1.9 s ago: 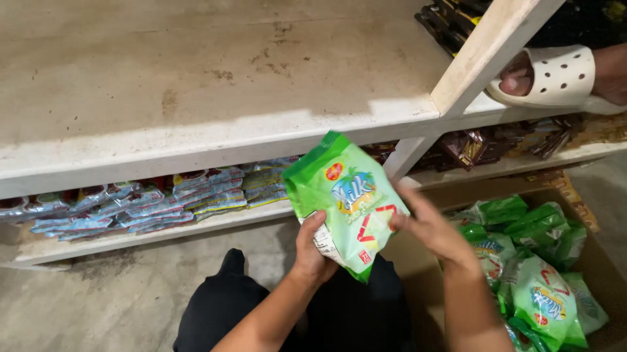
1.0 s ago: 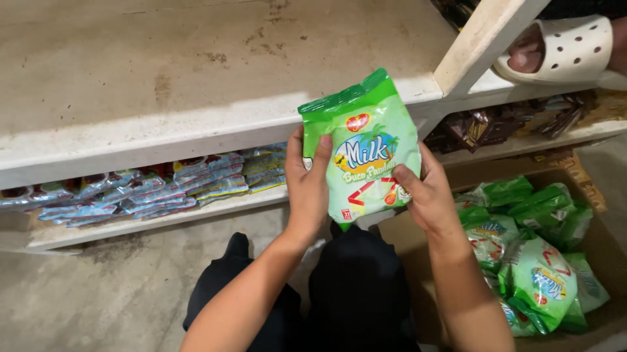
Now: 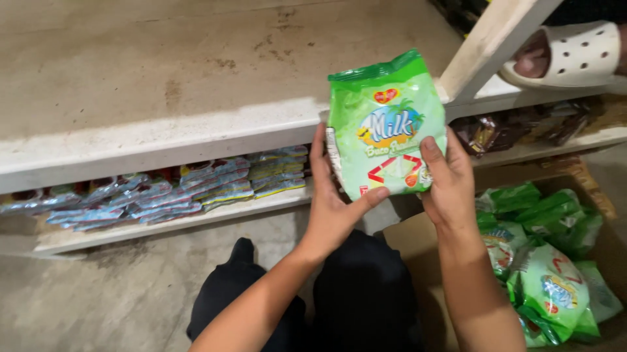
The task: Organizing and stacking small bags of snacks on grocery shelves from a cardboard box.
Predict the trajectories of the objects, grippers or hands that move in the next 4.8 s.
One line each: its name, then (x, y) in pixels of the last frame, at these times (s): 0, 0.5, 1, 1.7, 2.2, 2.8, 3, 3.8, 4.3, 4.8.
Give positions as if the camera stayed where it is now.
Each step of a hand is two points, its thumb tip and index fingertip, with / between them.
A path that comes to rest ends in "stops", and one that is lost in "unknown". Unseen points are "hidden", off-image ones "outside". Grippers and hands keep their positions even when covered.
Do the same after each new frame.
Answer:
green Milk snack bag: (386, 129) (377, 101) (406, 57) (398, 64) (392, 66) (395, 56) (395, 56) (399, 67) stops
green Milk snack bag: hidden hidden hidden hidden hidden hidden hidden (491, 234) (483, 227) (390, 219)
left hand: (391, 194)/(320, 126) (391, 162)/(338, 86) (401, 117)/(378, 44) (396, 95)/(370, 62) (406, 106)/(385, 53) (394, 104)/(408, 65) (389, 106)/(405, 67) (413, 147)/(426, 121) (400, 202)/(402, 193) (337, 196)/(353, 196)
right hand: (426, 140)/(425, 118) (399, 158)/(419, 89) (434, 104)/(453, 54) (432, 77)/(431, 45) (416, 99)/(412, 58) (436, 80)/(421, 57) (432, 91)/(427, 58) (475, 240)/(463, 213) (497, 249)/(488, 229) (393, 270)/(380, 268)

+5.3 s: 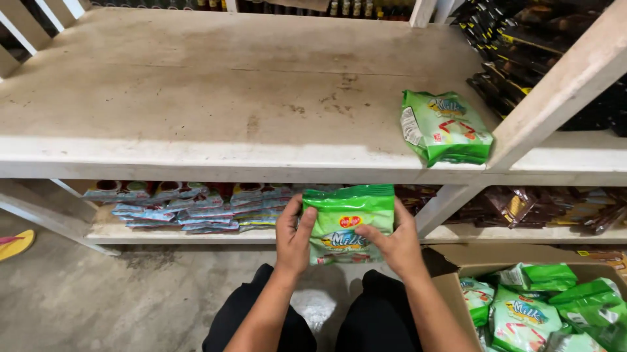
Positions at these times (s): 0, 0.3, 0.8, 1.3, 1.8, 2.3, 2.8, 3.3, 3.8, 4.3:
green Milk snack bag: (348, 225) (331, 234) (331, 236) (371, 214) (348, 199) (452, 140) (486, 116) (488, 104) (486, 109) (481, 108)
left hand: (316, 209)/(323, 201) (308, 202)/(314, 207) (329, 217)/(331, 219) (346, 241)/(333, 210) (318, 219)/(315, 199) (419, 168)/(387, 135) (442, 126)/(409, 97) (442, 125)/(426, 102) (452, 137)/(439, 112) (449, 149)/(451, 108)
right hand: (352, 237)/(370, 197) (335, 242)/(348, 218) (356, 223)/(357, 220) (414, 177)/(409, 168) (371, 252)/(397, 204) (490, 159)/(495, 141) (498, 129)/(502, 127) (504, 119)/(509, 119) (502, 133)/(507, 108) (499, 141)/(494, 121)

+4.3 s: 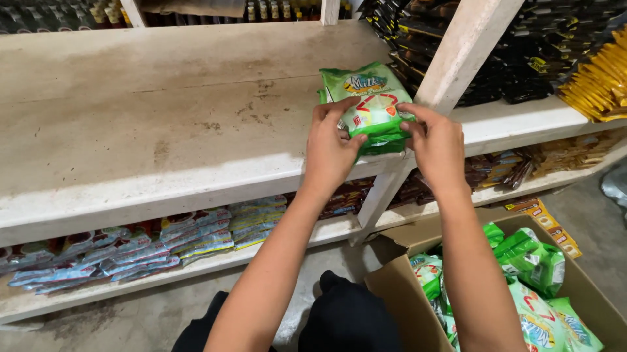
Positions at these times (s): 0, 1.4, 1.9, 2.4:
left hand: (365, 140)/(358, 101) (367, 158)/(375, 137) (374, 234)/(388, 219) (411, 237)/(428, 227)
right hand: (406, 126)/(398, 108) (413, 156)/(407, 134) unknown

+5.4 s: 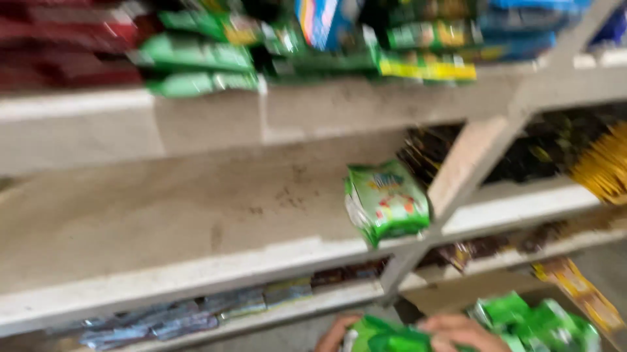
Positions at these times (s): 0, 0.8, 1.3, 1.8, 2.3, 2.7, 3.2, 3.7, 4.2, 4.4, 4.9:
green Milk snack bag: (390, 337) (385, 305) (397, 242) (389, 187) (386, 186) (387, 186) (393, 187) stops
green Milk snack bag: (482, 331) (482, 331) (482, 331) (482, 331) (482, 331) (482, 331) (482, 331) (482, 331) (482, 331) (482, 331) (492, 345)
left hand: (356, 339)/(362, 321) outside/(359, 284) (395, 295)/(366, 221) (387, 223)/(363, 169) (384, 212)/(362, 167) (383, 210)/(365, 158) (396, 201)/(382, 166) (396, 199)/(392, 174) (396, 227)/(409, 200) (365, 303)/(372, 285) outside/(362, 351)
right hand: (436, 346)/(437, 341) (412, 321)/(414, 276) (437, 272)/(431, 219) (425, 186)/(426, 165) (414, 189)/(409, 174) (414, 190)/(413, 173) (420, 190)/(416, 179) (423, 202)/(412, 175) (448, 235)/(438, 209) (503, 304)/(500, 284) (492, 340)/outside

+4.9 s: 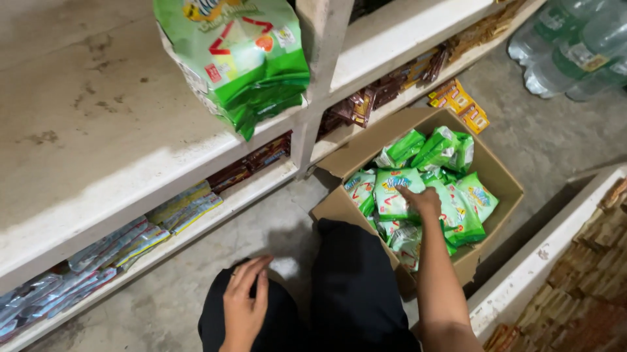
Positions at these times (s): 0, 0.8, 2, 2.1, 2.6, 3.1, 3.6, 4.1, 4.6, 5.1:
green Milk snack bag: (398, 193) (331, 242) (251, 266) (243, 273) (189, 242) (148, 87) outside outside outside outside
left hand: (266, 274)/(270, 260) (311, 296)/(288, 223) (271, 292)/(187, 239) (261, 297)/(195, 244) (276, 310)/(109, 231) (232, 179)/(66, 81) (229, 66)/outside (228, 55)/outside (239, 61)/outside (250, 56)/outside
right hand: (398, 187)/(421, 200) (360, 248)/(369, 202) (303, 237)/(298, 208) (305, 280)/(290, 206) (312, 241)/(319, 156) (295, 131)/(311, 35) (286, 45)/outside (287, 32)/outside (300, 43)/outside (301, 39)/outside

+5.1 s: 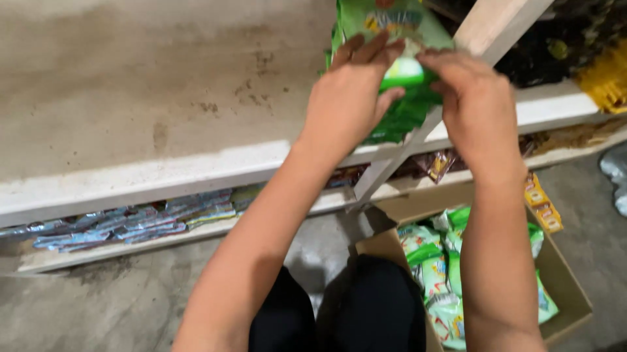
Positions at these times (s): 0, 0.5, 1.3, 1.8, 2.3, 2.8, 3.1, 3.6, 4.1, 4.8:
green Milk snack bag: hidden hidden (439, 263) (453, 238) (338, 256) (325, 254) (342, 254) (333, 226) (387, 84) (413, 30)
left hand: (392, 93)/(398, 43) (390, 120)/(399, 83) (335, 278)/(340, 260) (336, 282)/(338, 261) (316, 262)/(321, 249) (323, 275)/(296, 242) (340, 311)/(303, 242) (343, 311)/(272, 225) (384, 175)/(314, 76) (408, 93)/(348, 15)
right hand: (443, 90)/(423, 57) (455, 123)/(462, 79) (414, 241)/(432, 251) (473, 248)/(491, 269) (381, 279)/(395, 286) (343, 274)/(351, 244) (368, 269)/(359, 255) (367, 284)/(397, 231) (430, 164)/(466, 116) (457, 87)/(475, 49)

